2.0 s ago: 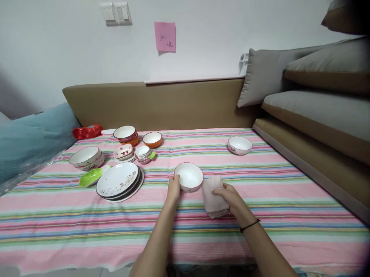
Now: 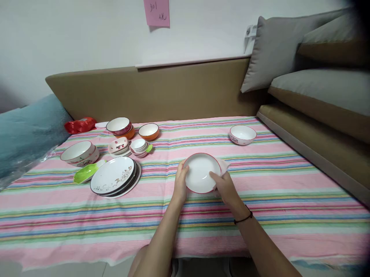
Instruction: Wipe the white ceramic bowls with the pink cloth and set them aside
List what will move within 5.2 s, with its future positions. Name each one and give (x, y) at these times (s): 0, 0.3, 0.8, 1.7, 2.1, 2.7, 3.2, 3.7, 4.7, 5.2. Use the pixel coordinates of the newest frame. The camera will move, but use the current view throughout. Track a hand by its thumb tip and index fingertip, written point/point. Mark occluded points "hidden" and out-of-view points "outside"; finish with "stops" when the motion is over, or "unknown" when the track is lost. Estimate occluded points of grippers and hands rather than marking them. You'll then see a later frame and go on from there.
white ceramic bowl with red rim and pattern: (203, 173) (206, 180) (193, 177) (200, 176) (194, 174) (186, 171) (189, 172) (185, 170) (200, 174) (205, 167)
pale pink cloth: (223, 169) (221, 191) (204, 195) (214, 179) (202, 173) (209, 186) (199, 182) (206, 182) (218, 180) (218, 185)
left hand: (188, 166)/(190, 159) (188, 165)/(198, 160) (174, 163)/(178, 171) (185, 166)/(188, 183) unknown
right hand: (209, 172)/(208, 171) (211, 180)/(209, 179) (208, 170)/(200, 177) (216, 168)/(204, 178) (198, 187)/(192, 170) (217, 176)/(209, 170) (202, 190)/(194, 180) unknown

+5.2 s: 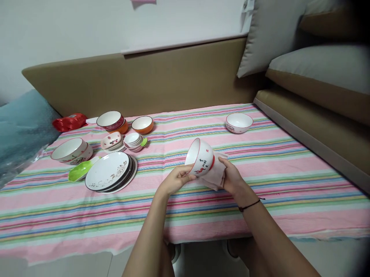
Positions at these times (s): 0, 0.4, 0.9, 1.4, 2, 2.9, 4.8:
white ceramic bowl with red rim and pattern: (200, 158) (195, 165) (193, 163) stops
pale pink cloth: (213, 174) (214, 167) (213, 166) (211, 166) (210, 166) (211, 159) (213, 164)
left hand: (201, 178)/(205, 175) (193, 160)/(201, 161) (191, 159)/(199, 158) (193, 160)/(201, 159) (193, 161)/(201, 160) (191, 157)/(202, 159) (189, 158)/(199, 163)
right hand: (217, 158)/(209, 158) (213, 157)/(206, 161) (213, 157)/(206, 151) (205, 171)/(206, 154) (204, 171)/(206, 155) (202, 174)/(206, 147) (211, 153)/(206, 152)

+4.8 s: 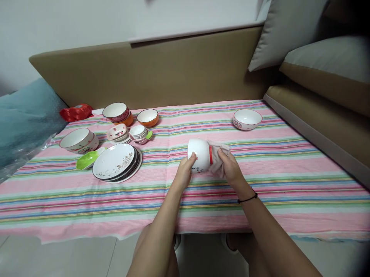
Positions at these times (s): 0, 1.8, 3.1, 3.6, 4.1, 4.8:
white ceramic bowl with red rim and pattern: (199, 155) (205, 163) (207, 154) (202, 160) (208, 155) (205, 157)
pale pink cloth: (219, 159) hidden (220, 170) (221, 165) (218, 175) (222, 160)
left hand: (195, 151)/(205, 157) (211, 166)/(214, 163) (211, 174)/(216, 168) (208, 162)/(212, 161) (209, 177)/(218, 174) (215, 172)/(219, 168)

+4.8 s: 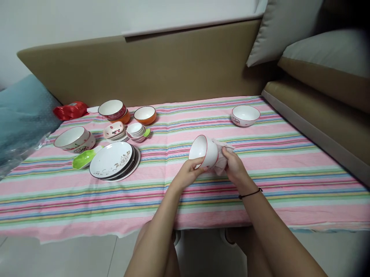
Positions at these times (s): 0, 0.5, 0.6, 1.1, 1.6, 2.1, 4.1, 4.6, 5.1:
white ceramic bowl with red rim and pattern: (203, 153) (209, 148) (209, 144) (201, 155) (208, 150) (206, 160) (209, 162) (209, 153) (208, 158)
pale pink cloth: (221, 156) (222, 161) (221, 163) (220, 162) (220, 169) (223, 161) (222, 156) (219, 169) (220, 173)
left hand: (214, 168)/(218, 164) (209, 165)/(210, 163) (209, 164)/(210, 164) (203, 155)/(205, 152) (213, 171)/(215, 170) (211, 164)/(212, 161) (209, 159)/(212, 151) (212, 172)/(219, 167) (213, 178)/(219, 166)
right hand: (222, 145)/(217, 144) (225, 145)/(219, 146) (224, 146)/(218, 147) (221, 148)/(216, 149) (222, 151)/(218, 151) (221, 147)/(218, 152) (221, 147)/(219, 156) (221, 150)/(218, 149) (216, 154)/(216, 155)

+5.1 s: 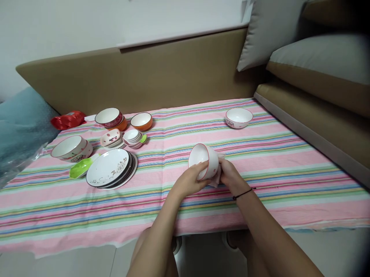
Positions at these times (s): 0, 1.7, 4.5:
white ceramic bowl with red rim and pattern: (203, 162) (182, 152) (187, 161)
pale pink cloth: (216, 176) (218, 158) (208, 159)
left hand: (209, 182)/(214, 169) (191, 159)/(189, 160) (186, 161)/(192, 163)
right hand: (211, 158)/(211, 159) (222, 157)/(223, 145) (212, 153)/(200, 151)

